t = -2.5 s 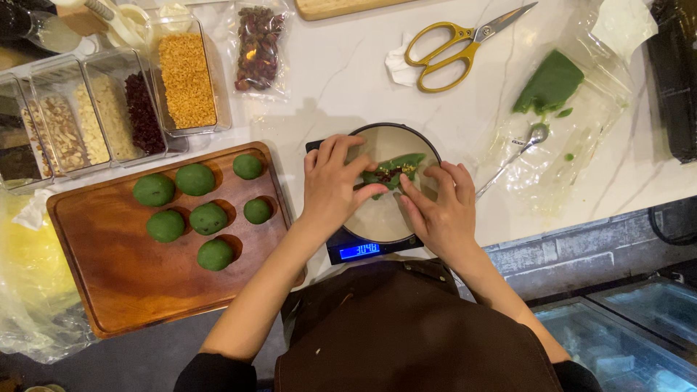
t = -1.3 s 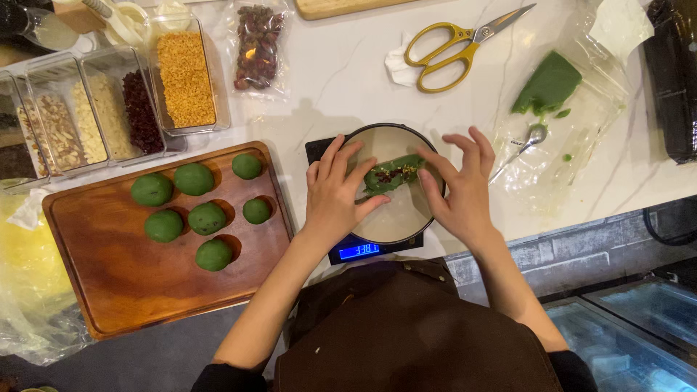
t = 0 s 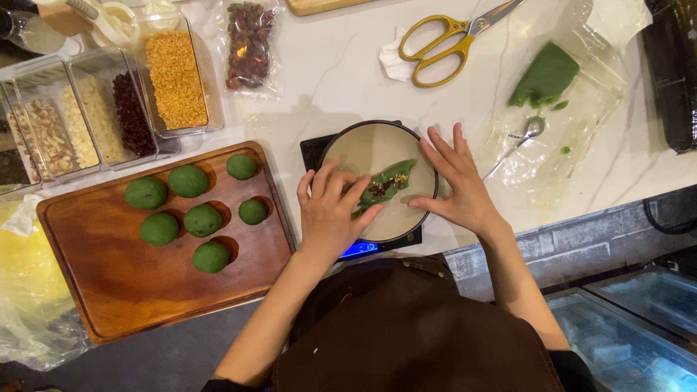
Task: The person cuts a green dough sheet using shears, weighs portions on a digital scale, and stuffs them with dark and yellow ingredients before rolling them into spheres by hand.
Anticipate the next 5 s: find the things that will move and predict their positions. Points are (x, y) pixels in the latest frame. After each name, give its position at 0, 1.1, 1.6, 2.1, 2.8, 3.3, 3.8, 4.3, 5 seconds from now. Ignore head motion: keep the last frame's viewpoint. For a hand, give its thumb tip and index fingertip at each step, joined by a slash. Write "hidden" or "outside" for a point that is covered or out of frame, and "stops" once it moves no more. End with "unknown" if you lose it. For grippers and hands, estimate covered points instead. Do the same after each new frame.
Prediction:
green dough portion with dark and yellow filling: (386, 184) (376, 179) (391, 199) (393, 199) (406, 219) (407, 216) (408, 222) (414, 224) (424, 219)
left hand: (381, 208)/(368, 179) (373, 202)/(356, 180) (371, 213)/(369, 182) (350, 178)/(329, 115) (412, 198)/(402, 137) (368, 201)/(369, 118) (398, 199)/(401, 114) (436, 246)/(429, 144) (457, 290)/(475, 194)
right hand: (411, 208)/(420, 143) (407, 212)/(417, 143) (465, 155)/(404, 143) (418, 151)/(361, 137) (403, 170)/(378, 137) (448, 156)/(370, 149) (441, 165)/(385, 147) (432, 198)/(413, 141) (417, 234)/(397, 145)

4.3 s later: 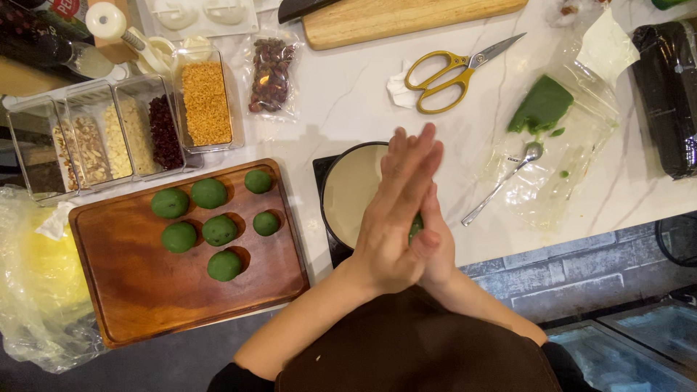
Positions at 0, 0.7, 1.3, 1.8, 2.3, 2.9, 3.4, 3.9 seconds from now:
green dough portion with dark and yellow filling: (414, 225) (422, 221) (430, 217) (426, 232) (425, 236) (424, 241) (423, 244) (437, 250)
left hand: (432, 238)/(426, 152) (453, 285)/(466, 196) (397, 237)/(404, 159) (453, 262)/(428, 158) (489, 232)/(479, 146) (457, 264)/(452, 165) (461, 311)/(456, 169) (475, 272)/(467, 164)
right hand: (430, 202)/(413, 154) (416, 232)/(398, 157) (515, 167)/(443, 117) (464, 165)/(422, 119) (469, 185)/(431, 134) (467, 188)/(413, 135) (476, 167)/(414, 124) (455, 218)/(421, 137)

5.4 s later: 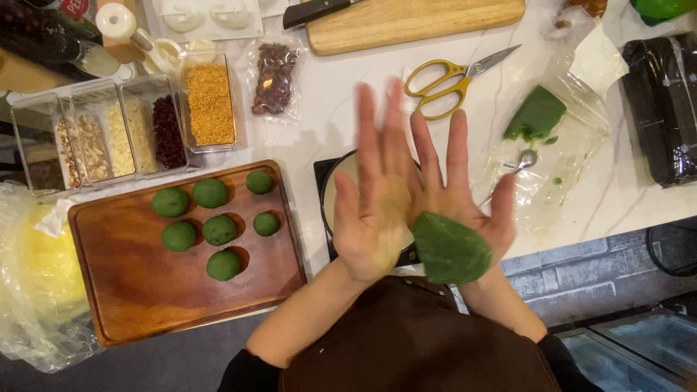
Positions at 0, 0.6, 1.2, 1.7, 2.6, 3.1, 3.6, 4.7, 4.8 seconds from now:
green dough portion with dark and yellow filling: (450, 249) (427, 233) (405, 217) (411, 225) (421, 240) (387, 221) (390, 224) (436, 251) (432, 250)
left hand: (300, 171)/(360, 106) (518, 318)/(526, 202) (349, 178)/(363, 107) (491, 349)/(519, 247) (476, 256)/(469, 154) (401, 242)/(388, 142) (430, 238)/(406, 150) (489, 292)/(478, 193) (478, 277)/(464, 182)
right hand: (511, 183)/(449, 117) (472, 179)/(413, 132) (496, 176)/(439, 116) (493, 166)/(426, 119) (464, 161)/(392, 120) (471, 144)/(401, 111) (434, 178)/(371, 147) (458, 162)/(379, 143) (460, 161)/(388, 139)

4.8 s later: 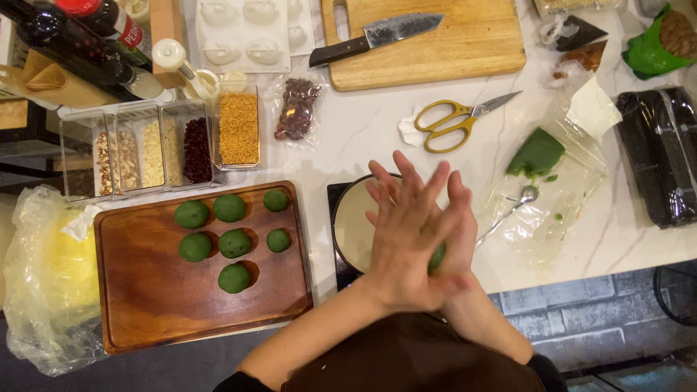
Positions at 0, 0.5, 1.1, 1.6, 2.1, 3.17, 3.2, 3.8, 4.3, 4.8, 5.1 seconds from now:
green dough portion with dark and yellow filling: (435, 256) (426, 246) (436, 273) (436, 267) (438, 259) (416, 246) (418, 250) (433, 241) (407, 227) (420, 255) (426, 245)
left hand: (477, 279)/(464, 192) (409, 227)/(410, 139) (474, 309)/(479, 214) (472, 304)/(483, 213) (470, 281)/(460, 197) (426, 254)/(388, 167) (445, 258)/(415, 174) (337, 230)/(362, 145) (388, 191)/(404, 151) (449, 258)/(445, 187) (487, 281)/(477, 207)
right hand: (461, 176)/(397, 157) (474, 167)/(391, 140) (469, 190)/(416, 149) (462, 177)/(390, 151) (485, 178)/(409, 153) (474, 203)/(415, 151) (472, 205)/(410, 154) (495, 162)/(423, 119) (501, 167)/(444, 125) (466, 186)/(407, 154) (478, 190)/(413, 157)

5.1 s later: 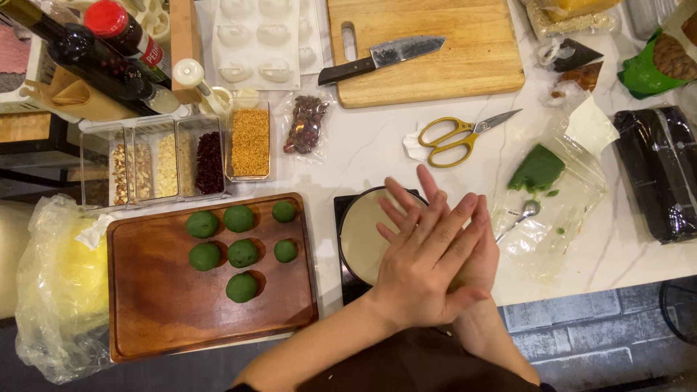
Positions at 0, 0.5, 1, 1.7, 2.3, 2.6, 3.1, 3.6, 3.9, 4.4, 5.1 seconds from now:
green dough portion with dark and yellow filling: (431, 253) (440, 239) (451, 270) (433, 249) (431, 272) (430, 283) (438, 265) (420, 280) (401, 261) (433, 265) (409, 251)
left hand: (491, 288)/(480, 216) (457, 252)/(443, 165) (494, 272)/(483, 191) (474, 253)/(448, 178) (495, 314)/(499, 249) (448, 257)/(426, 193) (399, 361)/(415, 260) (398, 379)/(385, 291) (317, 277)/(286, 180) (433, 276)/(429, 206) (385, 261)/(364, 173)
right hand: (481, 200)/(419, 169) (508, 214)/(438, 173) (485, 211)/(417, 190) (484, 231)/(433, 185) (505, 209)/(436, 169) (501, 250)/(427, 207) (518, 188)/(469, 128) (542, 231)/(500, 151) (485, 288)/(464, 199) (496, 210)/(474, 155) (509, 251)/(479, 183)

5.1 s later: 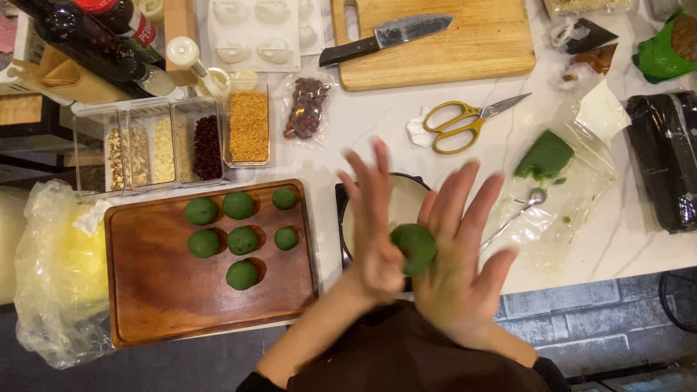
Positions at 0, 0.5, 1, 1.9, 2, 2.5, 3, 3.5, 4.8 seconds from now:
green dough portion with dark and yellow filling: (412, 249) (431, 266) (420, 261) (406, 263) (383, 262) (356, 257) (350, 273) (303, 305) (201, 285)
left hand: (387, 261)/(365, 166) (407, 315)/(411, 211) (405, 263)/(399, 183) (365, 313)/(382, 198) (348, 274)/(334, 175) (330, 274)/(309, 184) (338, 337)/(313, 225) (299, 303)/(301, 264) (206, 300)/(175, 280)
right hand: (517, 251)/(486, 177) (525, 222)/(495, 148) (497, 222)/(470, 152) (523, 239)/(468, 157) (451, 266)/(431, 178) (408, 242)/(376, 188) (383, 218)/(359, 175) (352, 231)/(317, 192) (256, 313)/(232, 286)

